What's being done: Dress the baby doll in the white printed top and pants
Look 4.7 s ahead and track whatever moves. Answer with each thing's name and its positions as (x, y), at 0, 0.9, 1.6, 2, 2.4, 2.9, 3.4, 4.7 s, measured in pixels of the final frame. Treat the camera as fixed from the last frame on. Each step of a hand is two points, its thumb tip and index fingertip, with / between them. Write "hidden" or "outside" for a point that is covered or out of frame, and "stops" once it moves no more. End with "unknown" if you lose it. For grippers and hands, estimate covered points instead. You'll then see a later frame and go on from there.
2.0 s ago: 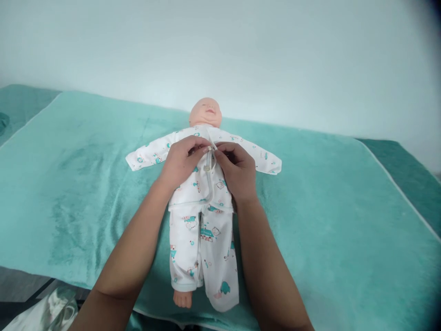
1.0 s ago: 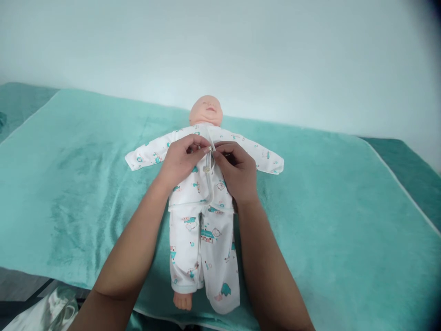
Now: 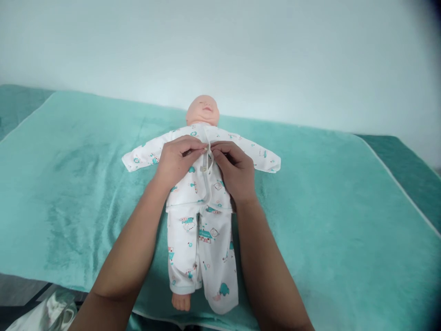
left hand: (205, 150)/(208, 150) (201, 154)/(203, 147) (202, 152)/(199, 144) (206, 152)/(208, 148) (205, 151)/(204, 151) (205, 147)/(202, 151) (205, 166)/(203, 169) (208, 172)/(206, 174)
right hand: (214, 152)/(211, 154) (208, 159)/(209, 150) (210, 157)/(211, 152) (211, 156)/(211, 152) (210, 156)/(210, 155) (211, 155)/(205, 152) (205, 174)/(215, 180) (209, 170)/(214, 181)

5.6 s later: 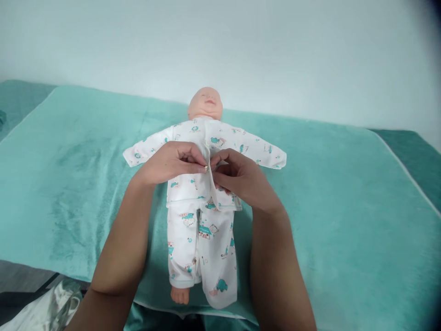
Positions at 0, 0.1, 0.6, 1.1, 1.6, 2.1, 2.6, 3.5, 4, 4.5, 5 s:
white printed baby top: (206, 159) (206, 159) (206, 159) (205, 159) (206, 158) (206, 159) (206, 158) (205, 157) (204, 163) (195, 167) (195, 164)
left hand: (206, 170)/(203, 167) (207, 170)/(201, 167) (209, 169)/(203, 166) (201, 169)/(205, 160) (206, 166)/(200, 157) (210, 166)/(205, 161) (209, 166)/(206, 164) (207, 166)/(207, 167) (203, 147)/(196, 162) (174, 210)/(177, 198) (164, 205)/(175, 197)
right hand: (210, 175)/(211, 168) (210, 177)/(212, 168) (207, 177)/(212, 169) (205, 174)/(214, 171) (204, 173)/(214, 169) (205, 172)/(212, 172) (203, 172)/(212, 172) (206, 169)/(212, 169) (210, 157)/(216, 167) (215, 218)/(223, 205) (218, 202)/(213, 193)

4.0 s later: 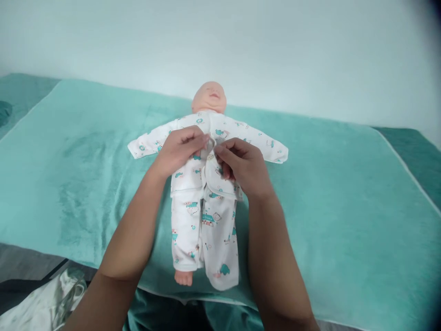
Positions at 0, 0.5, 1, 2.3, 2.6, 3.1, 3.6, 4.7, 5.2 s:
white printed baby top: (208, 153) (200, 157) (199, 155) (205, 154) (203, 153) (205, 153) (205, 153) (206, 150) (205, 149)
white printed baby pants: (204, 235) (204, 235) (204, 235) (200, 223) (195, 238) (198, 233) (199, 231) (203, 241) (203, 241)
left hand: (208, 136)/(200, 153) (178, 199)/(181, 188) (169, 195)/(179, 187) (160, 192)/(161, 183) (160, 192)/(162, 183) (159, 193)/(163, 185) (159, 193)/(163, 181) (152, 173)/(147, 156) (130, 147)/(132, 133)
right hand: (214, 147)/(220, 157) (218, 207)/(225, 195) (221, 191)/(216, 183) (192, 266)/(184, 267) (179, 291)/(171, 299) (175, 284)/(168, 284) (212, 284)/(215, 279) (269, 169)/(278, 163) (276, 150)/(278, 142)

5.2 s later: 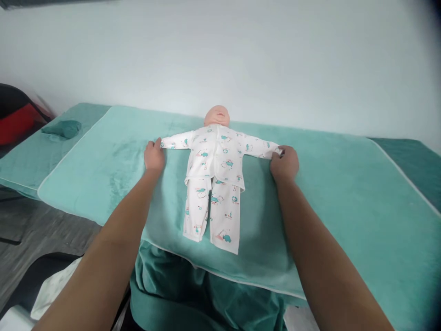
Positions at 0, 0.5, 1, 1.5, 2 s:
left hand: (159, 149)/(161, 140) (154, 149)/(154, 139) (171, 145)/(168, 138) (173, 148)/(165, 137) (138, 155)/(132, 146)
right hand: (276, 155)/(278, 149) (281, 154)/(278, 146) (261, 147)/(262, 141) (258, 155)/(273, 146) (289, 167)/(303, 160)

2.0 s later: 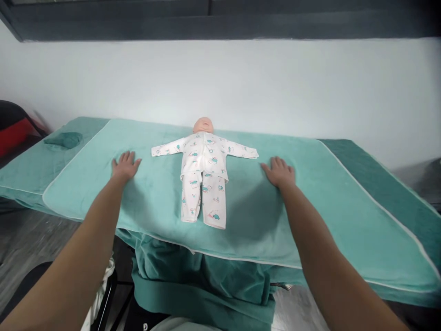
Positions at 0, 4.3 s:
cream patterned garment: (100, 294) (222, 230)
left hand: (139, 160)/(133, 152) (197, 232)/(204, 194)

